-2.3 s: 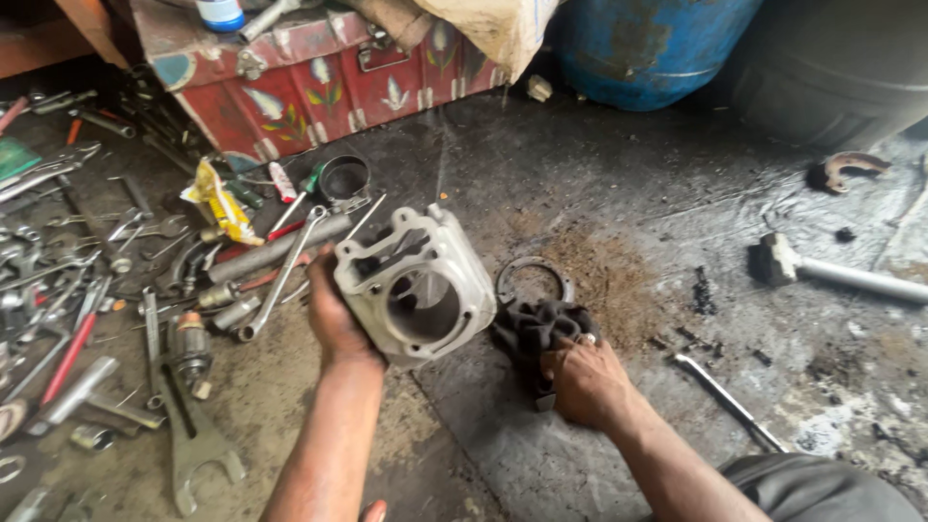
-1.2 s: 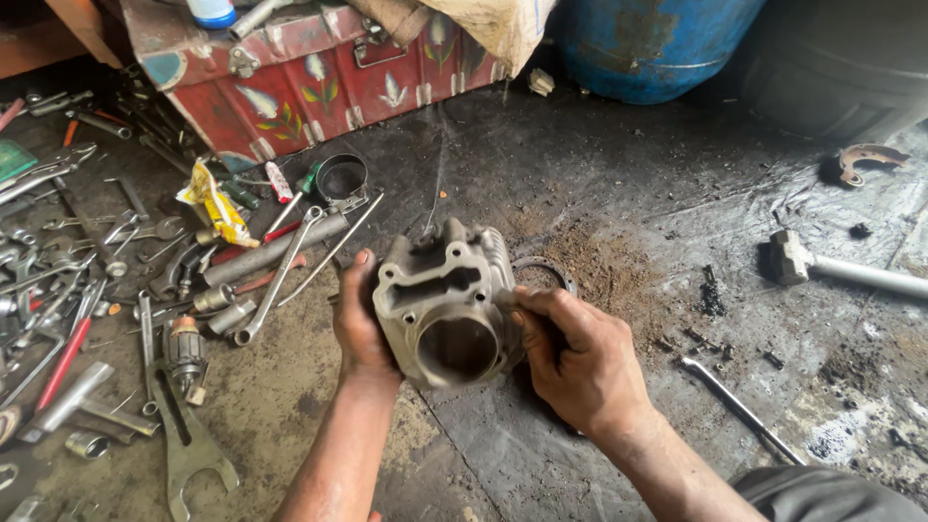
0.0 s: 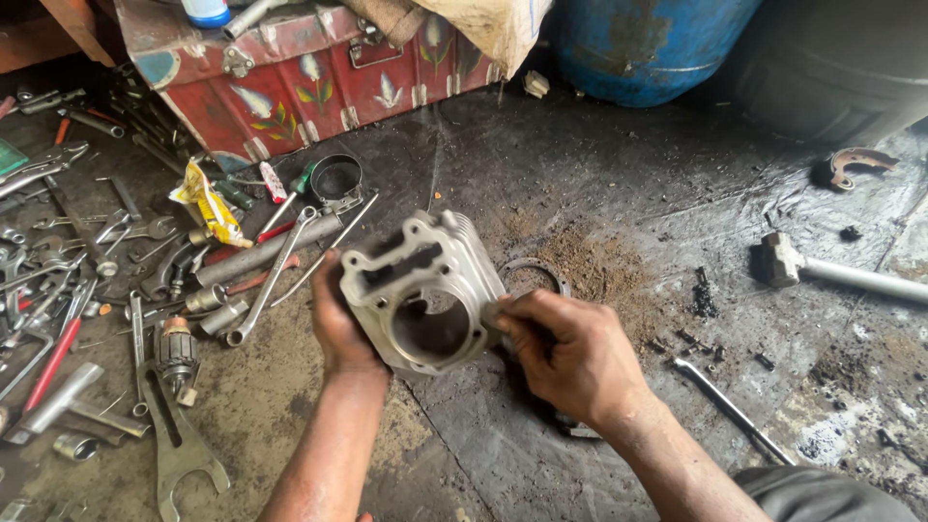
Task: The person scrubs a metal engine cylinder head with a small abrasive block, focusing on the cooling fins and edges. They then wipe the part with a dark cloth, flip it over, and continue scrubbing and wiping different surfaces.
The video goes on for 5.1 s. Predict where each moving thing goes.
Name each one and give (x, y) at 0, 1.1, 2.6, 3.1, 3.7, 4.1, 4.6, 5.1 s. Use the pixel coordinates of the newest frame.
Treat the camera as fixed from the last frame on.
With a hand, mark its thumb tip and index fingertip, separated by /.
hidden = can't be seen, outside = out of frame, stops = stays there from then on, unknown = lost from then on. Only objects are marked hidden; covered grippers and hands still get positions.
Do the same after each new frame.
metal engine cylinder head: (423, 296) (416, 299) (454, 296) (451, 298) (461, 327) (454, 322) (429, 299) (427, 302)
dark cloth: (516, 362) (526, 343) (511, 333) (444, 406) (496, 273) (548, 241) (502, 389) (490, 379)
left hand: (327, 256)/(391, 243) (357, 261)/(362, 274) (420, 255)/(407, 268) (419, 253)/(405, 276) (434, 268)/(427, 288) (422, 264)/(417, 285) (341, 248)/(365, 250) (349, 254)/(368, 256)
right hand: (506, 319)/(505, 313) (571, 338)/(563, 319) (528, 311)/(517, 303) (467, 453)/(469, 442) (516, 320)/(503, 303) (530, 306)/(519, 297) (524, 363)/(515, 322) (503, 354)/(506, 344)

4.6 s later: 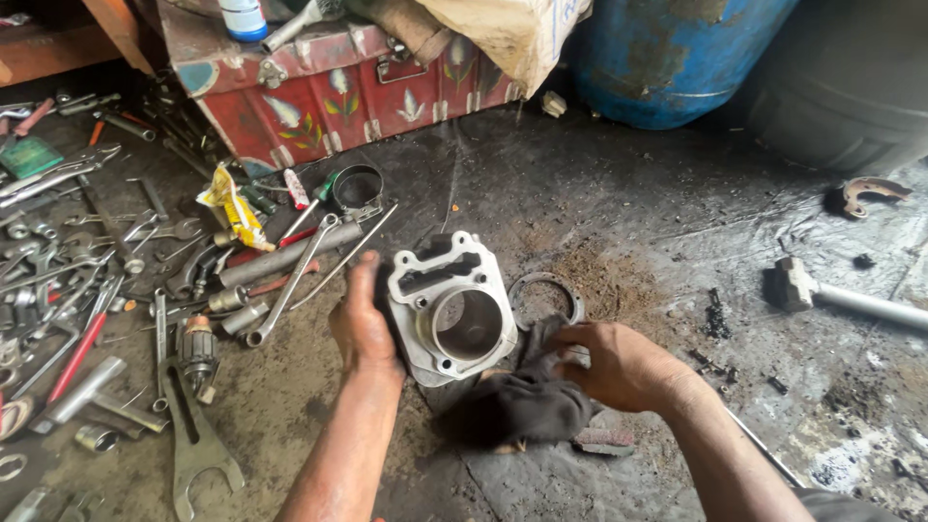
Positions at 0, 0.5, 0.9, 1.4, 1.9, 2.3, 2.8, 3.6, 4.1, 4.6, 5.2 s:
metal engine cylinder head: (448, 310) (446, 313) (456, 311) (449, 317) (446, 316) (455, 327) (466, 340) (445, 326) (471, 338) (463, 341) (462, 337)
dark cloth: (519, 402) (504, 392) (520, 442) stops
small flat grey abrasive block: hidden hidden hidden hidden hidden hidden (552, 351) (519, 346) (501, 344) (530, 337) (547, 395)
left hand: (367, 257)/(388, 260) (374, 263)/(391, 266) (408, 268)/(411, 277) (375, 271)/(390, 273) (376, 267)/(384, 273) (428, 279)/(406, 275) (469, 294)/(439, 287) (420, 273)/(404, 284) (474, 292)/(447, 286) (463, 292)/(438, 288) (449, 285)/(425, 282)
right hand: (539, 378)/(530, 337) (517, 368)/(520, 359) (537, 361)/(554, 309) (552, 394)/(545, 362) (555, 409)/(560, 364) (548, 391)/(539, 396) (548, 364)/(529, 365) (541, 371)/(551, 358) (529, 353)/(495, 359) (559, 342)/(537, 338) (573, 374)/(566, 358)

